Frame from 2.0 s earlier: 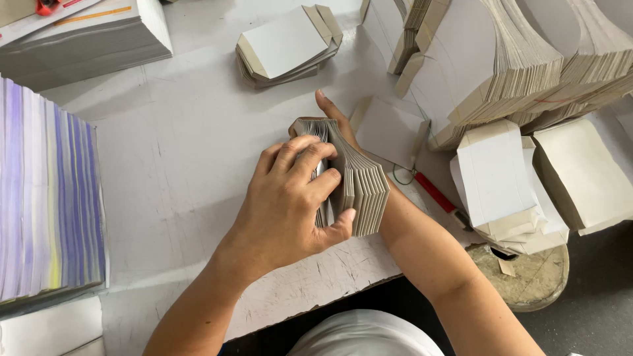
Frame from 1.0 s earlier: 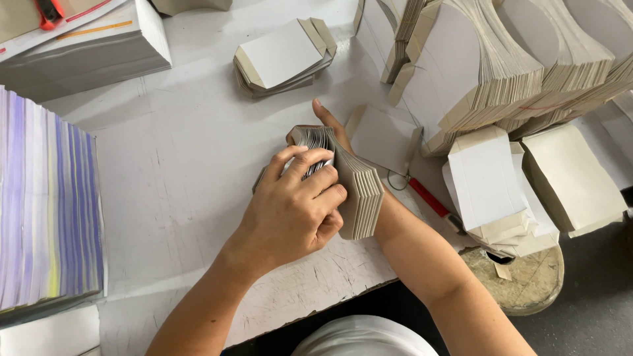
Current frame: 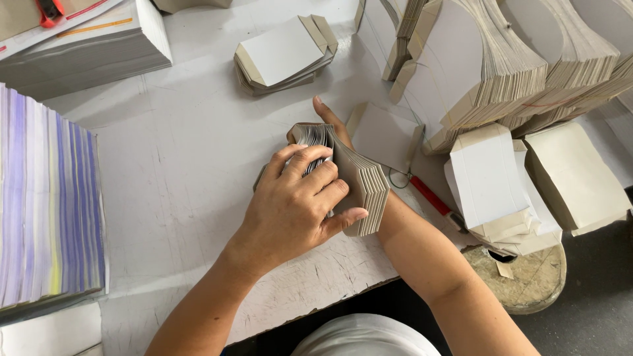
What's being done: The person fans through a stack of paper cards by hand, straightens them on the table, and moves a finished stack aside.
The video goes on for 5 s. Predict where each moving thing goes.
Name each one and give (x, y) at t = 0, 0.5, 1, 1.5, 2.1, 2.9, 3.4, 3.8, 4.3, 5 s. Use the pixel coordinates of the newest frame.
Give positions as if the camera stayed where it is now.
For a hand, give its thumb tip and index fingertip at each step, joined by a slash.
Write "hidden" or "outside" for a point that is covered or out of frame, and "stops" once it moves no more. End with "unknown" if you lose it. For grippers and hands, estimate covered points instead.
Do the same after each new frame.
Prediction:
stack of folded white and tan paper cards: (336, 175) (336, 176) (336, 175) (336, 175) (337, 174) (297, 162) stops
left hand: (366, 215)/(339, 191) (367, 218)/(339, 190) (367, 217)/(339, 190) (370, 218)/(340, 189) (374, 223)/(341, 188) (306, 216)/(294, 197) (315, 237)/(293, 209) (310, 240)/(292, 209) (307, 240)/(293, 209) (314, 247)/(299, 182)
right hand: (315, 100)/(300, 142) (315, 98)/(301, 142) (314, 98)/(299, 143) (315, 98)/(299, 144) (315, 97)/(300, 144) (343, 102)/(308, 119) (338, 103)/(309, 124) (340, 100)/(309, 120) stops

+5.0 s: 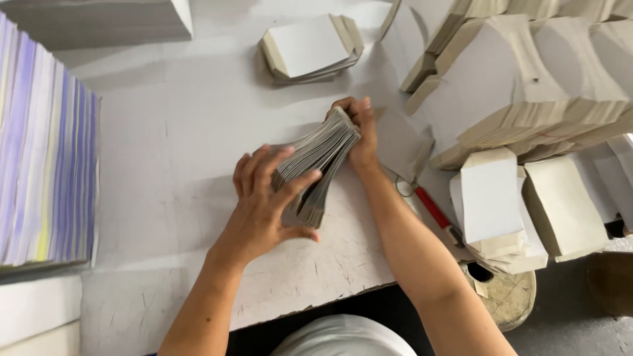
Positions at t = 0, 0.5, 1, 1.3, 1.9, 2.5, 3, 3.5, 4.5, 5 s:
stack of folded white and tan paper cards: (314, 161) (302, 160) (284, 159) (278, 159) (279, 157) (277, 153) (277, 154) (288, 167) (270, 149) (273, 158)
left hand: (320, 244)/(316, 176) (305, 201)/(237, 152) (288, 192)/(214, 144) (271, 177)/(225, 143) (288, 185)/(203, 147) (268, 172)/(202, 127) (273, 172)/(236, 147) (284, 188)/(252, 164) (263, 167)/(228, 141) (269, 174)/(236, 147)
right hand: (371, 101)/(334, 114) (375, 109)/(328, 115) (352, 135)/(313, 90) (333, 132)/(301, 100) (338, 131)/(304, 97) (333, 124)/(305, 97) (345, 114)/(304, 112) (357, 116)/(311, 127) (335, 127)/(298, 105) (338, 123)/(304, 122)

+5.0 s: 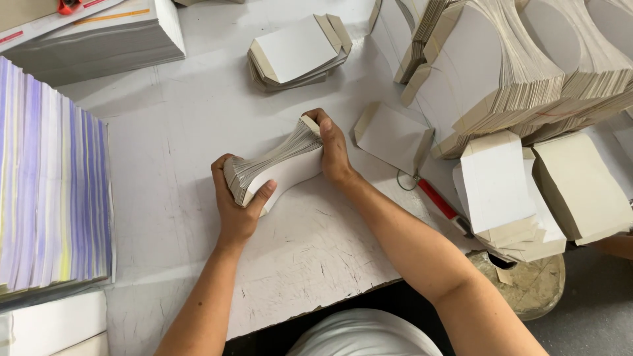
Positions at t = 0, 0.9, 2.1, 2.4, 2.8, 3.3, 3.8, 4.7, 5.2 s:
stack of folded white and tan paper cards: (275, 164) (275, 164) (272, 162) (273, 159) (272, 155) (274, 151) (272, 150) (273, 163) (277, 163)
left hand: (273, 180)/(239, 158) (275, 187)/(226, 145) (272, 179)/(227, 150) (273, 177)/(229, 148) (269, 172)/(225, 147) (269, 171)/(224, 148) (267, 170)/(217, 146) (271, 182)/(221, 154) (271, 179)/(234, 147)
right hand: (331, 123)/(301, 126) (329, 120)/(301, 129) (331, 116)/(299, 121) (332, 113)/(299, 120) (323, 111)/(306, 112) (303, 250)/(302, 239) unknown

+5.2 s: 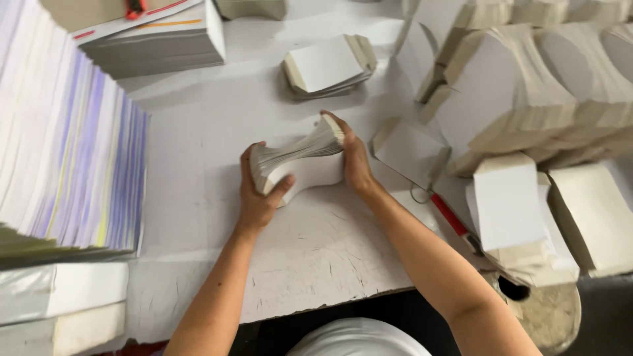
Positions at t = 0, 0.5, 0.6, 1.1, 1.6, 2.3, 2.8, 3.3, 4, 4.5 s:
stack of folded white and tan paper cards: (299, 160) (381, 172) (394, 176) (393, 184) (391, 190) (395, 189) (389, 190) (387, 190) (380, 190) (381, 189)
left hand: (292, 174)/(261, 144) (358, 220)/(347, 175) (361, 211)/(358, 174) (377, 221)/(365, 180) (381, 223)/(365, 181) (373, 218)/(356, 158) (381, 229)/(357, 209) (378, 225)/(354, 211) (383, 232)/(355, 210) (374, 230)/(349, 211)
right hand: (352, 136)/(321, 114) (393, 105)/(351, 136) (384, 102)/(351, 139) (365, 133)/(347, 143) (376, 146)/(356, 127) (367, 145)/(358, 130) (371, 133)/(347, 144) (364, 154)/(357, 130) (354, 155)/(347, 135) (363, 131)/(346, 147)

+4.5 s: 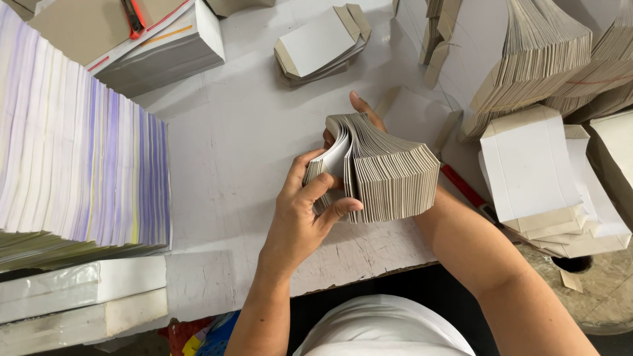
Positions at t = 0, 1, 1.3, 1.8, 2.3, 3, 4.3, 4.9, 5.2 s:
left hand: (361, 209)/(340, 191) (337, 191)/(341, 187) (370, 211)/(343, 192) (364, 208)/(345, 196) (368, 206)/(346, 192) (347, 197)/(343, 189) (371, 205)/(348, 188) (352, 196)/(338, 162) (360, 203)/(354, 186)
right hand: (354, 106)/(336, 125) (353, 95)/(344, 136) (359, 99)/(340, 134) (354, 98)/(341, 138) (356, 97)/(343, 139) (353, 97)/(337, 138) (358, 99)/(336, 133) (355, 95)/(337, 128) (356, 95)/(336, 134)

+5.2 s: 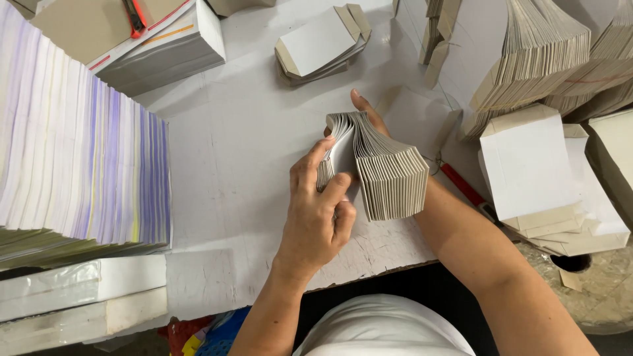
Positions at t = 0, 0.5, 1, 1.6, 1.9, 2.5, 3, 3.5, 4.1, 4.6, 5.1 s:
left hand: (355, 199)/(349, 183) (377, 203)/(351, 184) (374, 203)/(353, 187) (372, 200)/(348, 186) (365, 202)/(347, 189) (355, 199)/(352, 183) (382, 210)/(354, 182) (382, 211)/(356, 182) (381, 209)/(356, 186) (361, 198)/(347, 173) (380, 204)/(354, 190)

